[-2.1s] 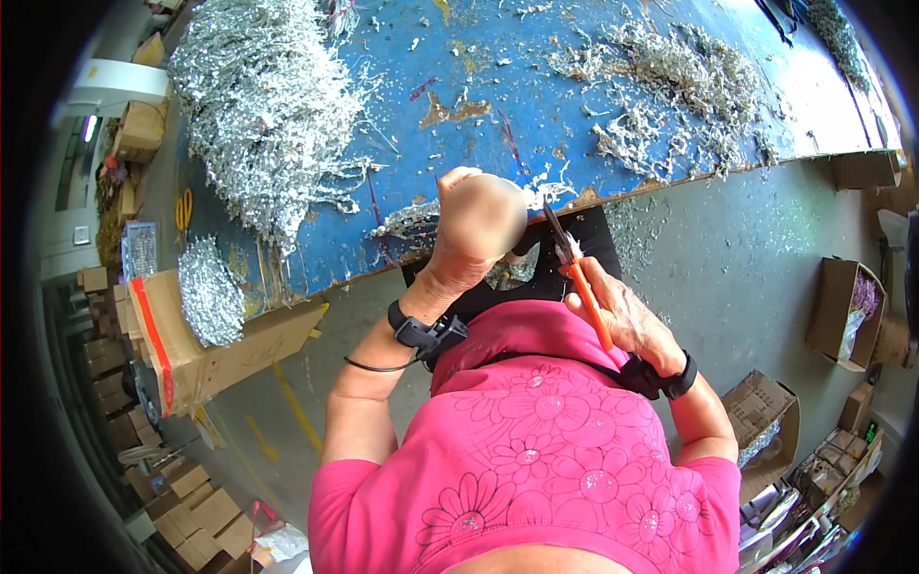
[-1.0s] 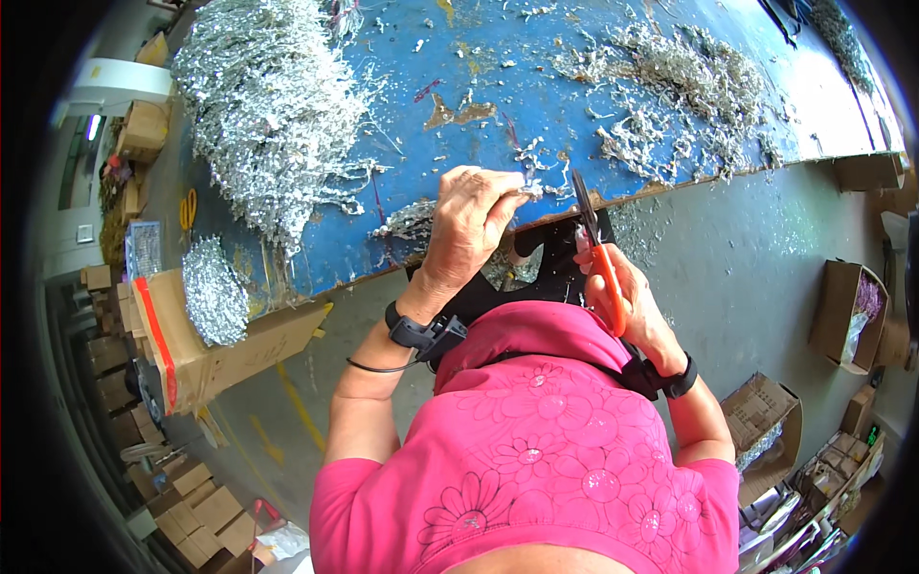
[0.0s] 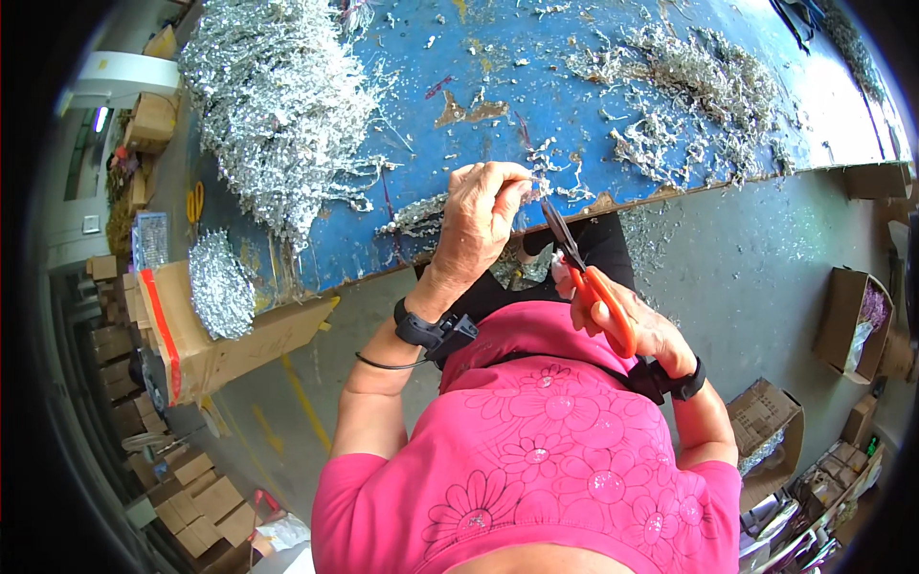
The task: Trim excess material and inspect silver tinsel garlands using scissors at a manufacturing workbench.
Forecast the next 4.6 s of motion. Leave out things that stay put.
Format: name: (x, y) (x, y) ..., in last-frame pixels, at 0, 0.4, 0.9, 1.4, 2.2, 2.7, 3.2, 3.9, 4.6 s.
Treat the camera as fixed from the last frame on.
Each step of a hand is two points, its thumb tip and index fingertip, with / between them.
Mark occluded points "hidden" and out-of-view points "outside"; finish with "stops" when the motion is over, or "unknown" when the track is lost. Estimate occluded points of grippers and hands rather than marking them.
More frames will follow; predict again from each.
left hand: (524, 187)/(523, 180) (527, 197)/(527, 191) (526, 201)/(529, 193) (523, 205)/(528, 199) (521, 205)/(527, 196) (523, 209)/(524, 203) (520, 201)/(524, 195) (529, 215)/(532, 207) (509, 188)/(513, 178)
right hand: (582, 304)/(567, 284) (600, 271)/(546, 285) (596, 286)/(554, 277) (574, 282)/(556, 266) (561, 308)/(580, 273) (567, 289)/(581, 272) (573, 310)/(590, 270) (583, 306)/(597, 281) (565, 312)/(583, 279)

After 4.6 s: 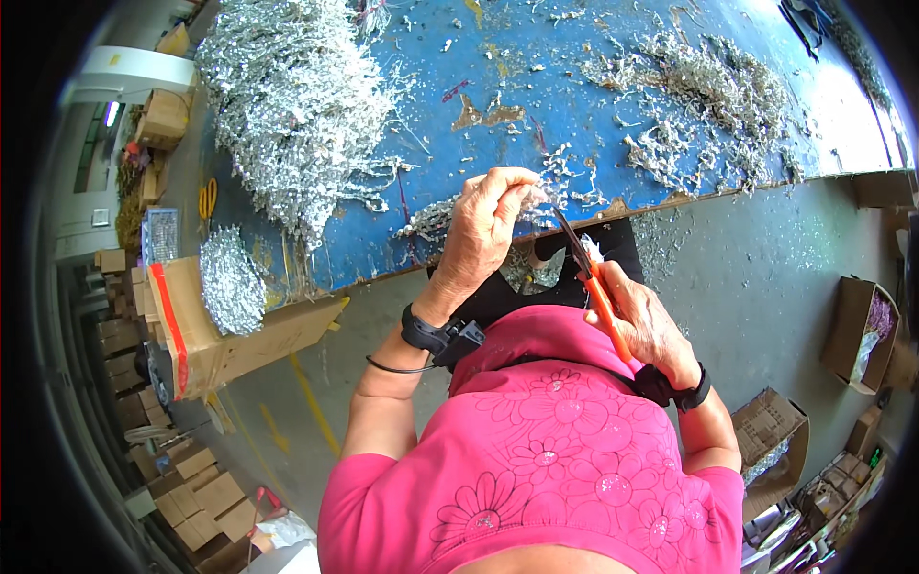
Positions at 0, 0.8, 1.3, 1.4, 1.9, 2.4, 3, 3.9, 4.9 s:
orange-handled scissors: (590, 278) (588, 261) (581, 257) (580, 257) (626, 248) (655, 249) (666, 249) (664, 233) (663, 213)
silver tinsel bundle: (448, 217) (445, 219) (445, 216) (445, 215) (454, 213) (496, 208) (309, 277) hidden hidden
left hand: (524, 191)/(528, 181) (526, 193)/(526, 181) (526, 194)/(525, 183) (525, 195)/(525, 184) (524, 199)/(529, 189) (405, 230)/(394, 200) (270, 298)/(267, 292) (551, 178)/(519, 116) (293, 192)/(279, 184)
right hand: (577, 315)/(595, 283) (578, 296)/(605, 246) (569, 297)/(603, 239) (570, 294)/(601, 241) (607, 269)/(613, 258) (641, 264)/(634, 247) (661, 246)/(649, 225) (663, 244)/(657, 225) (654, 221)/(656, 197)

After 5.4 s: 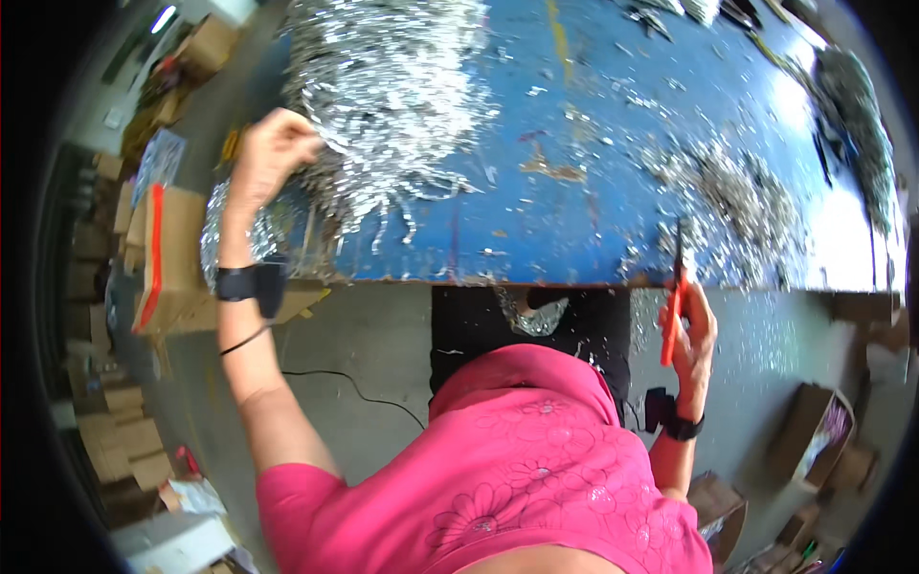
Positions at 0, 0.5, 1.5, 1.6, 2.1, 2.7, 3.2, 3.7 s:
orange-handled scissors: (673, 294) (654, 276) (723, 249) stops
silver tinsel bundle: (359, 152) (407, 155) (560, 180) (566, 200) (617, 217) (555, 246) (534, 247) (526, 251)
right hand: (666, 306)/(674, 289) (656, 293)/(670, 257) (610, 251)/(602, 247) (614, 274)/(621, 275) (663, 270)/(662, 256) (543, 282)/(525, 230) (606, 273)/(598, 241) (606, 265)/(598, 236)

